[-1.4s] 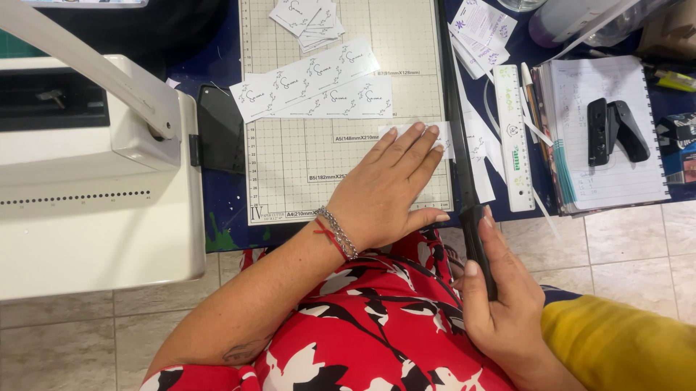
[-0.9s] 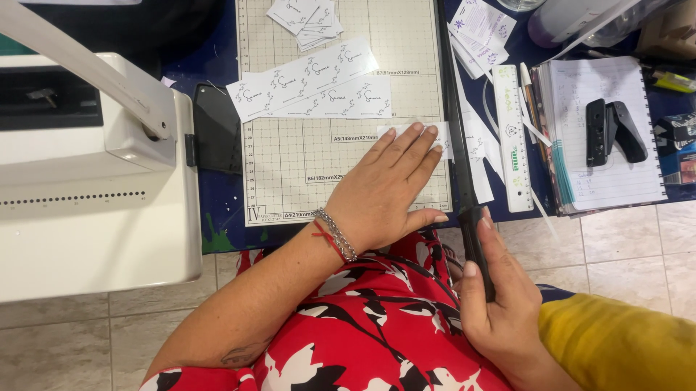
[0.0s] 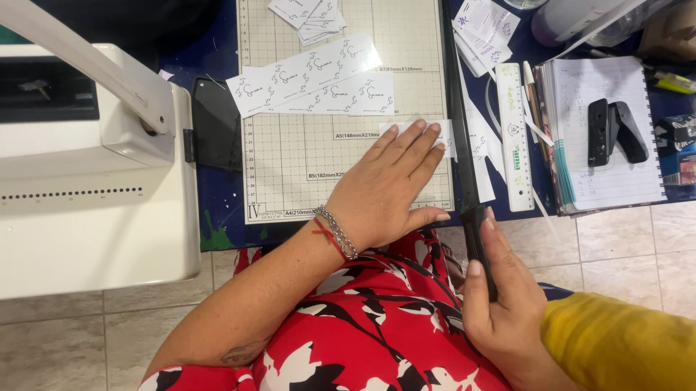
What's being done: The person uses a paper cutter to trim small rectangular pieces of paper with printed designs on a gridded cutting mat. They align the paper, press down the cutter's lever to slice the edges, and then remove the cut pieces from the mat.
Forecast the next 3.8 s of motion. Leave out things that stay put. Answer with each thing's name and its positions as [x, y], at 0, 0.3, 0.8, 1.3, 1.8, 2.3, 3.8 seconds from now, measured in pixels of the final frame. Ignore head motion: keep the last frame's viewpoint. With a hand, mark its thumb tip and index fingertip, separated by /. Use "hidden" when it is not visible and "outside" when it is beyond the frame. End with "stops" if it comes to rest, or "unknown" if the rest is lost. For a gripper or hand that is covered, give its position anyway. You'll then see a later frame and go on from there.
black paper cutter lever: [463, 161] [464, 161] [456, 154] [475, 145] [489, 137] [492, 135] [494, 141]
small printed white paper piece: [478, 144] [478, 144] [478, 144] [472, 156] [466, 167] [384, 125] [380, 95]
left hand: [450, 216]/[442, 146] [450, 215]/[443, 147] [451, 212]/[445, 145] [450, 213]/[454, 159] [453, 203]/[461, 161] [366, 140]/[363, 114] [388, 106]/[392, 85]
right hand: [478, 265]/[488, 224] [477, 264]/[488, 224] [467, 261]/[478, 226] [493, 268]/[511, 224] [535, 266]/[557, 207] [528, 263]/[541, 208] [515, 271]/[524, 217]

